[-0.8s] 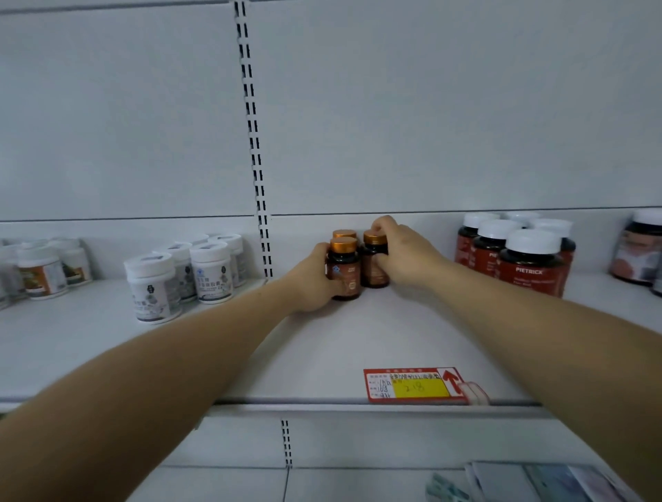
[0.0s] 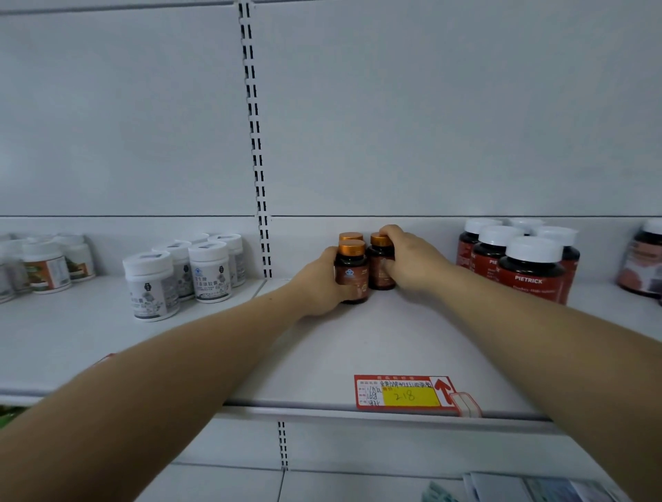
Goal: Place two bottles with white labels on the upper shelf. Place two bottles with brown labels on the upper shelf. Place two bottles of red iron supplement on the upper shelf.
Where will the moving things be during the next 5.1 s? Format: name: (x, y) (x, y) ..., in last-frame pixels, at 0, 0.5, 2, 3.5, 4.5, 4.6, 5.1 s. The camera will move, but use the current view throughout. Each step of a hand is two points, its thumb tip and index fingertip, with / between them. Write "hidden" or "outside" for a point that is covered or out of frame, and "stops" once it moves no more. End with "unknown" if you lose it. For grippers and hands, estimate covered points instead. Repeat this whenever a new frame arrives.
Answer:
red iron supplement bottle with white cap: (532, 276) (532, 276) (551, 293) (535, 292) (521, 290) stops
red iron supplement bottle with white cap: (564, 259) hidden (553, 273) (549, 273) stops
left hand: (365, 290)/(348, 251) (359, 264)/(345, 221) (538, 286)/(509, 227) (534, 297)/(502, 221) outside outside outside
right hand: (384, 259)/(380, 233) (393, 229)/(412, 200) (539, 265)/(535, 219) (550, 271)/(549, 219) outside outside outside

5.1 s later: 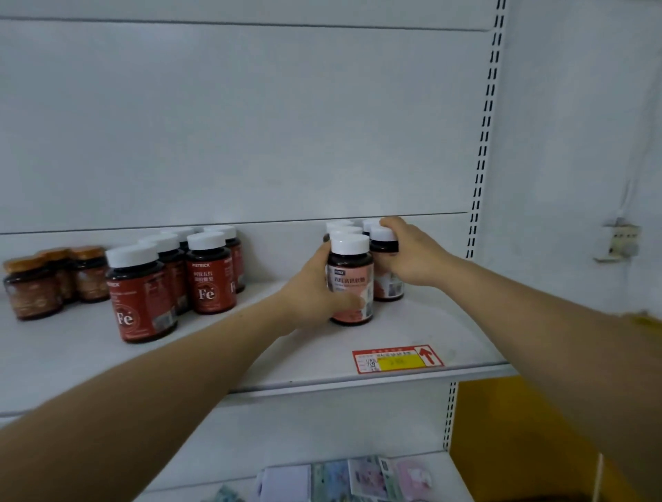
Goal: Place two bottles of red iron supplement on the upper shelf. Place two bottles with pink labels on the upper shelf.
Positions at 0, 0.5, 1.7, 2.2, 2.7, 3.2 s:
left hand: (356, 302)/(354, 251) (366, 296)/(349, 244) (365, 304)/(345, 248) (364, 303)/(342, 249) (367, 302)/(344, 245) (370, 291)/(350, 239)
right hand: (371, 256)/(376, 227) (375, 255)/(382, 217) (380, 244)/(386, 217) (386, 244)/(385, 221) (387, 248)/(385, 222) (378, 250)/(380, 219)

